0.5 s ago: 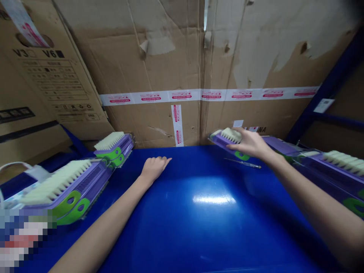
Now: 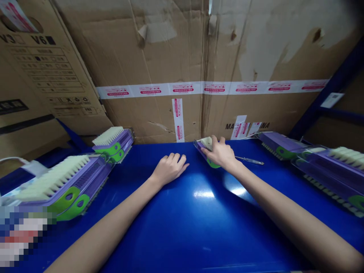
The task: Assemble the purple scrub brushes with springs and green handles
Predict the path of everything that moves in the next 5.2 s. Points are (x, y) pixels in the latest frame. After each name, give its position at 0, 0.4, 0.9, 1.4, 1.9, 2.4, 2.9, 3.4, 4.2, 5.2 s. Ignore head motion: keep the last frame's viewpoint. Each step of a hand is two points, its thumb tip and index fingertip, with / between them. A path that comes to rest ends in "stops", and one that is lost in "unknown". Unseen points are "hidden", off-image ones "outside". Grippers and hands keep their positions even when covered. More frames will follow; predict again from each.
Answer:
purple scrub brush: (208, 152) (194, 158) (192, 156) (184, 154) (181, 151) (180, 152) (179, 151) (178, 151) stops
thin screwdriver: (250, 160) (250, 160) (250, 160) (250, 160) (242, 156) (235, 154) (210, 151) (204, 149) (212, 145) hidden
clear plastic cap: (198, 144) (210, 154) (204, 157) (211, 152) stops
small white brush tip: hidden hidden hidden (197, 154) (196, 151) (196, 150) (196, 150) (195, 149) (196, 147) (210, 144)
green U-shaped handle: (213, 163) (183, 166) (177, 158) (171, 151) (166, 144) (164, 145) stops
left hand: (187, 164)/(182, 158) (193, 170)/(186, 148) (193, 166)/(190, 145) (185, 162)/(181, 143) (188, 161)/(182, 144) (187, 159)/(180, 144) (190, 156)/(181, 146) (196, 148)/(196, 142) (198, 146)/(196, 142) (210, 136)/(202, 140)
right hand: (203, 148)/(211, 138) (204, 159)/(204, 142) (201, 168)/(195, 143) (205, 154)/(212, 138) (226, 149)/(225, 145) (237, 156)/(238, 156) (212, 150)/(212, 149) (207, 149)/(207, 150) (216, 150)/(217, 140) (210, 147)/(211, 137)

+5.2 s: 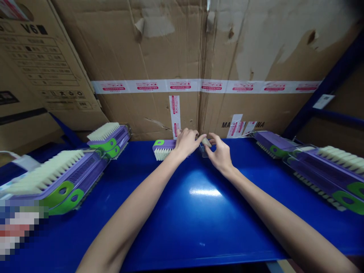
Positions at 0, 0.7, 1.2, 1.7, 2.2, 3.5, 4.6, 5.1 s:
purple scrub brush: (172, 149) (178, 148) (190, 148) (194, 148) (195, 149) (201, 142) (198, 148) (198, 152)
small white brush tip: (206, 142) (208, 145) (219, 143) stops
green U-shaped handle: (159, 143) (170, 142) (178, 141) (181, 148) (184, 157) (170, 149) (164, 146) (164, 146)
left hand: (206, 134)/(198, 138) (187, 158)/(179, 138) (186, 148)/(179, 136) (182, 153)/(183, 142) (189, 160)/(184, 144) (179, 152)/(173, 135) (190, 157)/(181, 139) (186, 157)/(184, 152)
right hand: (206, 144)/(208, 135) (207, 149)/(209, 149) (219, 147)/(219, 146) (201, 150)/(205, 136) (200, 157)/(200, 143) (203, 153)/(210, 131) (203, 147)/(202, 144) (204, 149)/(204, 144)

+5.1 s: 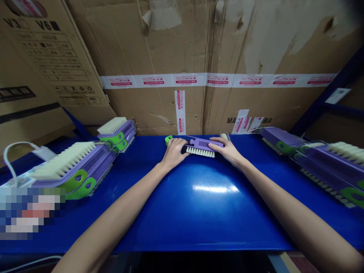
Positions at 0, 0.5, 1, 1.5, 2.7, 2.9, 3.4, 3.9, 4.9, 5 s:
purple scrub brush: (202, 146) (205, 140) (202, 140) (214, 133) (203, 136) stops
small green slider piece: hidden hidden hidden hidden (197, 110) (202, 115) (209, 140) (211, 142) (219, 131) (226, 129)
metal coil spring: hidden hidden hidden (184, 134) (186, 121) (189, 123) (195, 143) (196, 145) (196, 144) (199, 148)
left hand: (190, 151)/(189, 146) (189, 145)/(191, 135) (193, 147)/(193, 138) (177, 134)/(175, 132) (180, 134)/(173, 133) (181, 136)/(175, 133) (186, 143)/(185, 139) (186, 144)/(186, 141) (190, 144)/(186, 152) (193, 150)/(188, 155)
right hand: (208, 143)/(209, 139) (210, 140)/(216, 125) (206, 142)/(211, 124) (218, 131)/(225, 121) (209, 137)/(213, 131) (210, 129)/(211, 136) (211, 134)/(212, 135) (210, 138)/(210, 140) (216, 135)/(217, 130) (222, 133)/(223, 130)

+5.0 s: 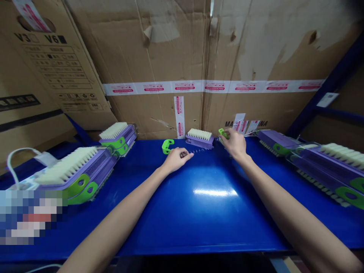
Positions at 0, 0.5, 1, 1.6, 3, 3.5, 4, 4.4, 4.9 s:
green U-shaped handle: (167, 146) (167, 146) (167, 146) (167, 146) hidden (174, 144) (184, 146) (191, 148) (234, 136)
small green slider piece: (224, 133) (223, 139) (244, 138) (251, 136) (252, 136) stops
metal coil spring: (198, 151) (199, 151) (199, 151) (199, 153) (243, 138) (243, 138) (256, 149) stops
left hand: (193, 153)/(188, 158) (193, 154)/(188, 159) (193, 154)/(188, 159) (194, 157)/(189, 158) (184, 149)/(181, 139) (180, 152)/(175, 141) (198, 155)/(184, 136) (202, 159)/(192, 140) (201, 160)/(193, 141)
right hand: (220, 136)/(222, 133) (223, 140)/(224, 140) (244, 140)/(247, 141) (253, 140)/(252, 142) (246, 144)/(248, 143) (250, 145)/(250, 144) (195, 150)/(195, 143) (192, 157)/(191, 148) (232, 141)/(237, 137)

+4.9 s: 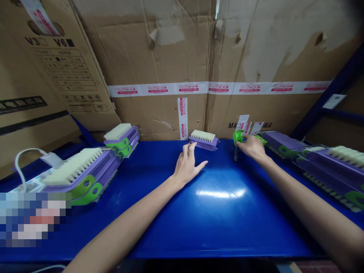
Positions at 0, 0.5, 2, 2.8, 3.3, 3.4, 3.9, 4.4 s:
purple scrub brush: (204, 140) (204, 140) (204, 140) (204, 140) (204, 140) (199, 137) (207, 135) (212, 139)
purple scrub brush: (284, 146) (284, 146) (280, 145) (248, 126) (203, 156) (199, 155) (188, 151) (189, 151)
green U-shaped handle: (239, 137) (242, 138) (247, 138) stops
left hand: (205, 162)/(197, 142) (204, 161)/(198, 144) (190, 156)/(186, 153) (191, 154)/(186, 147) (190, 149)/(192, 146) (188, 147)/(188, 146) (179, 143)/(178, 143) (179, 144)/(178, 143)
right hand: (236, 143)/(241, 138) (244, 143)/(248, 143) (268, 139)/(278, 136) (241, 127)/(249, 114) (194, 149)/(193, 137) (200, 140)/(200, 130) (212, 137)/(224, 123) (224, 126)/(223, 136)

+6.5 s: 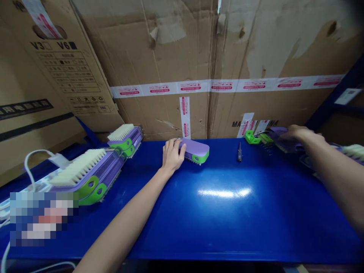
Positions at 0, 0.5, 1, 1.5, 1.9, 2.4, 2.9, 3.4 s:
purple scrub brush: (284, 138) (292, 141) stops
purple scrub brush: (193, 151) (204, 149) (210, 144) (198, 151) (196, 151) (190, 151) (187, 151) (186, 151)
thin screwdriver: (239, 152) (239, 152) (239, 152) (239, 152) (239, 152) (238, 147) (237, 143) (218, 148)
left hand: (184, 145)/(182, 141) (198, 156)/(194, 144) (200, 161)/(199, 147) (201, 163)/(197, 146) (200, 163)/(192, 140) (196, 159)/(189, 145) (202, 155)/(191, 143) (205, 149)/(203, 144)
right hand: (272, 127)/(288, 131) (211, 154)/(212, 137) (218, 140)/(221, 133) (206, 164)/(205, 138) (206, 162)/(203, 138) (215, 150)/(219, 140) (238, 146)/(234, 142) (227, 150)/(219, 147)

